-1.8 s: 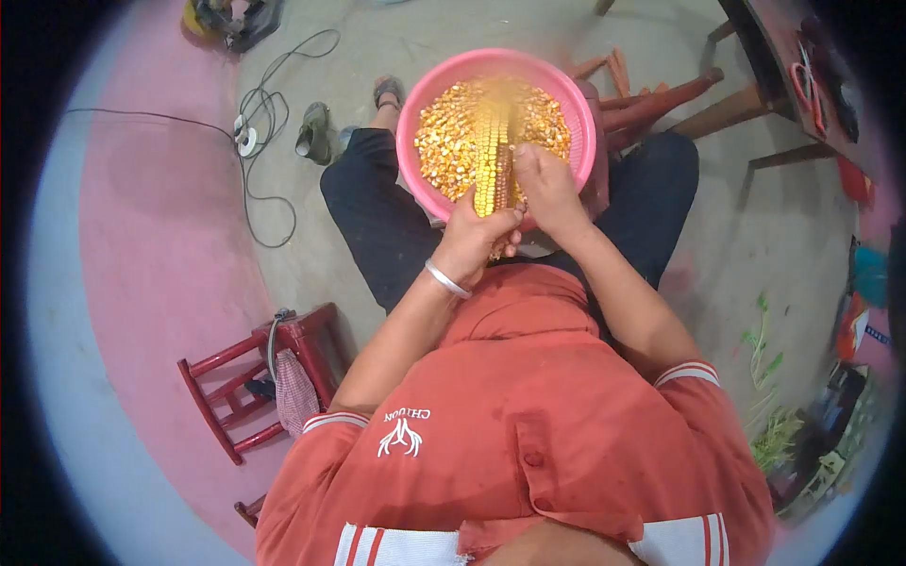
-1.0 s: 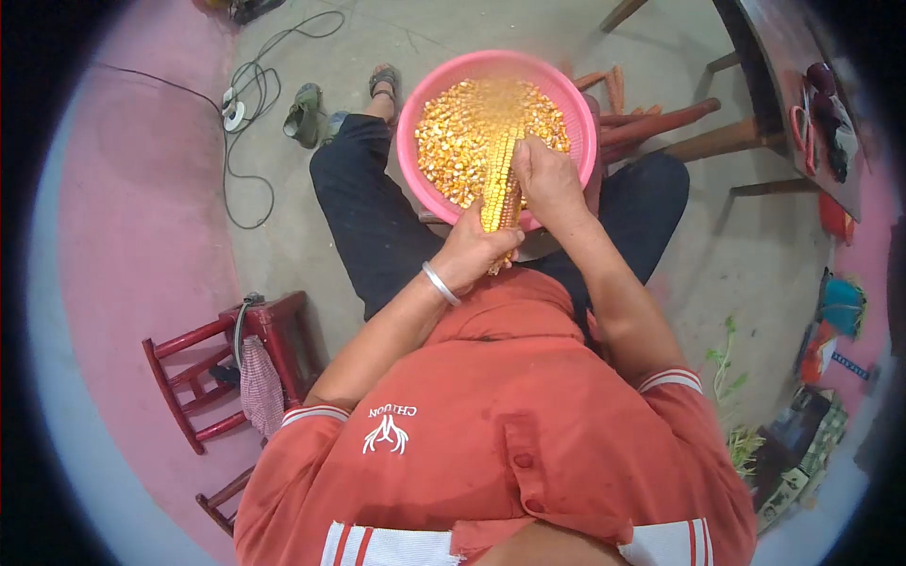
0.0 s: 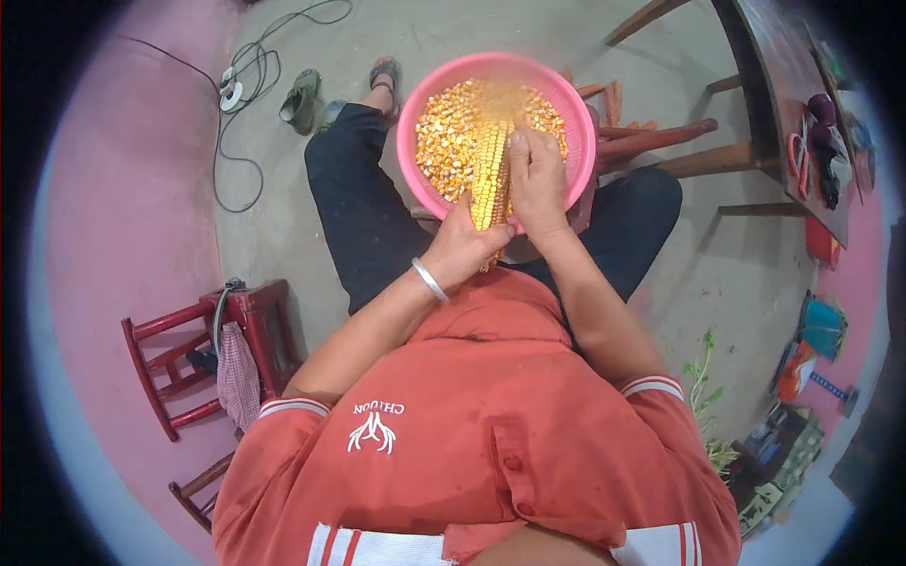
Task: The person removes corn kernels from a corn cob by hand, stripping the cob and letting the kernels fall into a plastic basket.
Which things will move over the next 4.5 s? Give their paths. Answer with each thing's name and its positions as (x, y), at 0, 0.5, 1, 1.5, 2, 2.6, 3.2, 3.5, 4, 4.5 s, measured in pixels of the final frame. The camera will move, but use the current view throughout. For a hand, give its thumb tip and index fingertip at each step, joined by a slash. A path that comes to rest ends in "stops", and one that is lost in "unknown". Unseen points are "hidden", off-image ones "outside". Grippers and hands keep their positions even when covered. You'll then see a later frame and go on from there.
left hand: (517, 227)/(510, 203) (507, 220)/(499, 200) (507, 230)/(491, 199) (521, 232)/(505, 208) (521, 240)/(508, 222) (504, 242)/(481, 197) (510, 234)/(485, 194) (501, 239)/(473, 196) (506, 235)/(469, 193) (491, 201)/(483, 205)
right hand: (514, 138)/(518, 124) (558, 128)/(521, 133) (522, 132)/(522, 127) (542, 126)/(539, 130) (537, 134)/(534, 134) (522, 132)/(523, 134) (545, 116)/(543, 114) (524, 127)/(521, 129) (541, 123)/(529, 127) (522, 146)/(520, 161)

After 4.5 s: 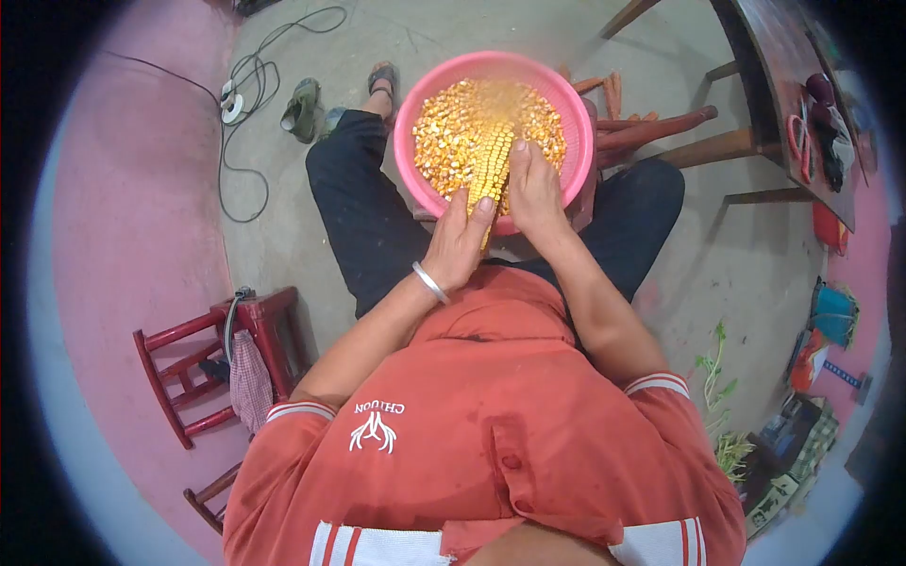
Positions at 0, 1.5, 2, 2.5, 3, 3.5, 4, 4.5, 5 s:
partly shelled yellow corn cob: (488, 177) (481, 162) (478, 160) (480, 159) (476, 161) (479, 145) (488, 152) stops
left hand: (488, 200)/(482, 204) (471, 167)/(492, 169) (469, 163)/(483, 179) (465, 158)/(487, 157) (458, 161)/(487, 166) (461, 145)/(491, 151) (470, 149)/(493, 149) (466, 152)/(489, 156) (462, 150)/(485, 154)
right hand: (517, 143)/(516, 159) (518, 116)/(535, 135) (511, 142)/(508, 163) (522, 134)/(517, 152) (489, 164)/(494, 183) (483, 170)/(503, 184) (512, 131)/(526, 146) (514, 138)/(525, 156) (501, 147)/(506, 161)

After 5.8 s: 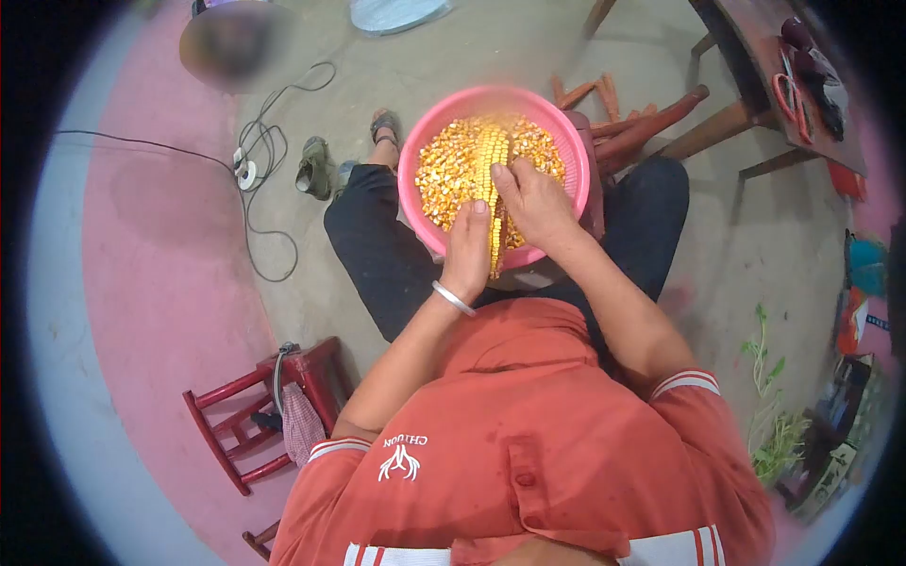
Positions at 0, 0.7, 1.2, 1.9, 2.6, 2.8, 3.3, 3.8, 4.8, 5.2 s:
partly shelled yellow corn cob: (493, 197) (489, 207) (491, 210) (497, 219) (485, 215) (482, 210) (482, 210) (485, 205) (477, 199) (476, 202)
left hand: (475, 201)/(493, 211) (473, 214)/(486, 224) (474, 218)/(486, 230) (483, 228)/(489, 233) (476, 222)/(479, 224) (467, 212)/(485, 219) (470, 216)/(480, 226) (474, 206)/(490, 217) (465, 204)/(481, 209) (463, 201)/(486, 213)
right hand: (504, 168)/(515, 181) (497, 155)/(510, 165) (510, 152)/(512, 173) (509, 153)/(515, 165) (494, 167)/(502, 182) (501, 167)/(505, 179) (497, 158)/(509, 171) (488, 172)/(503, 190) (486, 191)/(493, 186) (489, 186)/(496, 168)

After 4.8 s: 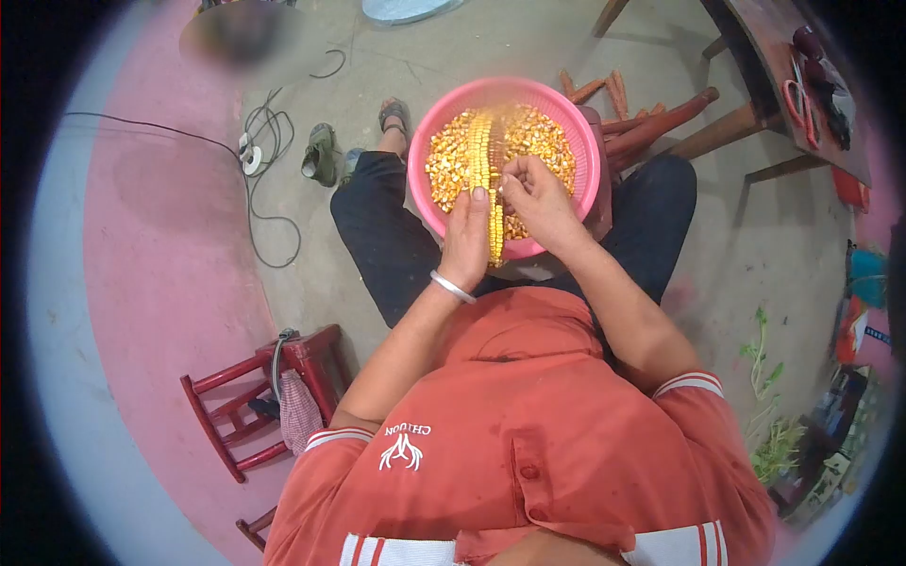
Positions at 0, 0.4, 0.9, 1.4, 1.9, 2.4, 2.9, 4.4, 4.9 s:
partly shelled yellow corn cob: (488, 187) (488, 190) (497, 201) (499, 191) (514, 180) (514, 203) (504, 202) (506, 207) (524, 195)
left hand: (477, 191)/(491, 197) (475, 188)/(497, 201) (484, 196)/(504, 211) (487, 186)/(506, 202) (428, 157)/(457, 167) (488, 159)/(488, 170) (474, 141)/(473, 149) (466, 145)/(476, 166) (500, 142)/(482, 156)
right hand: (498, 179)/(504, 175) (502, 174)/(510, 157) (511, 193)/(516, 184) (545, 175)/(546, 148) (512, 222)/(526, 197) (508, 208)/(524, 209) (496, 210)/(513, 210) (500, 218)/(521, 211) (516, 203)/(539, 200)

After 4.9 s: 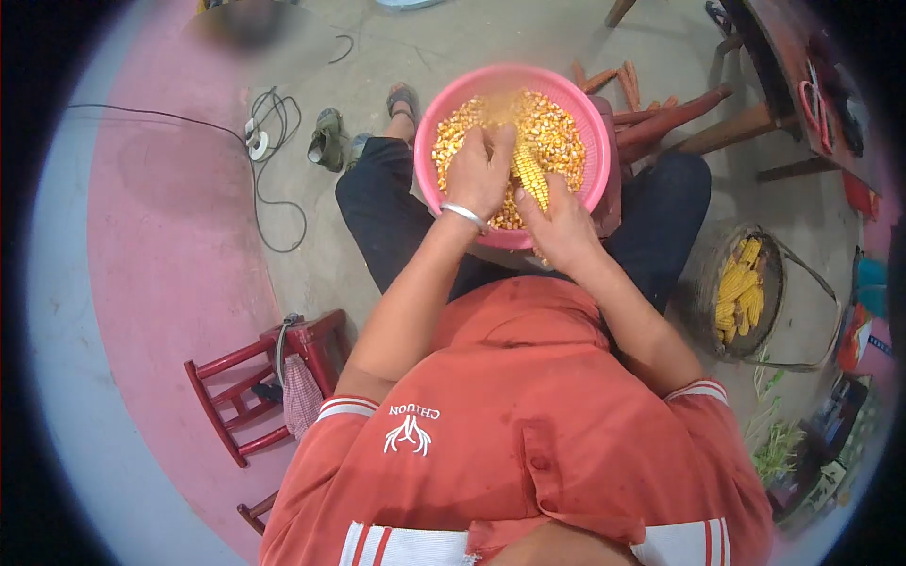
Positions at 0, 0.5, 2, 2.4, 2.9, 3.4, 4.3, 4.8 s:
left hand: (508, 131)/(489, 144) (486, 128)/(471, 136) (498, 144)/(492, 164) (496, 147)/(495, 165) (512, 124)/(501, 134) (484, 125)/(479, 124) (475, 130)/(481, 132) (509, 146)/(507, 166)
right hand: (523, 194)/(547, 191) (527, 185)/(551, 185) (509, 191)/(536, 181) (515, 190)/(541, 185) (531, 188)/(556, 175) (531, 194)/(556, 183) stops

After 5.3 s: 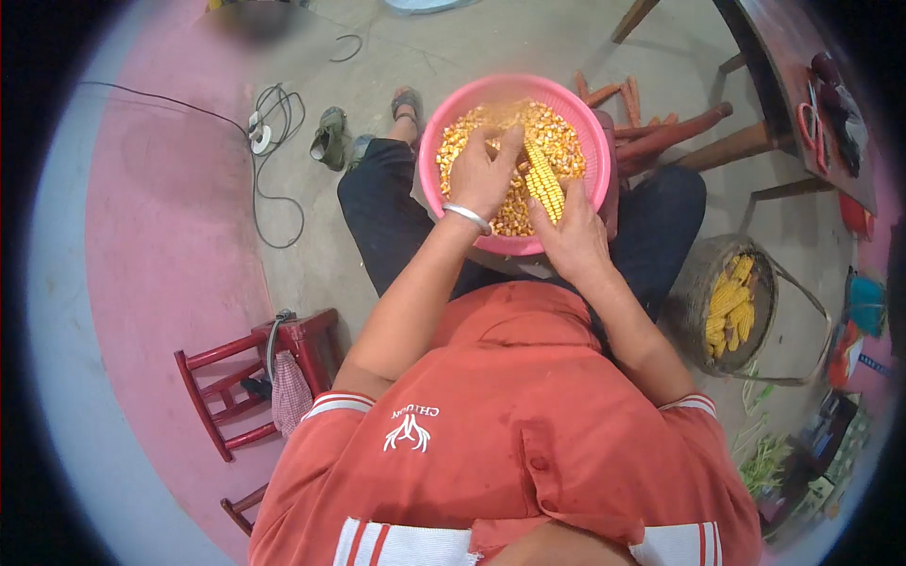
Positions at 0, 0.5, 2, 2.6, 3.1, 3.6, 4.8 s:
partly shelled yellow corn cob: (542, 190) (533, 193) (538, 191) (511, 210) (502, 203) (508, 209) (506, 198)
left hand: (515, 131)/(498, 144) (498, 141)/(492, 151) (491, 139)/(498, 155) (509, 192)/(519, 201) (490, 178)/(511, 193) (498, 183)/(522, 200) (491, 170)/(525, 188)
right hand: (535, 204)/(564, 185) (527, 214)/(555, 194) (533, 207)/(560, 191) (545, 156)/(544, 181) (553, 136)/(559, 157) (528, 157)/(531, 178) (526, 146)/(541, 162)

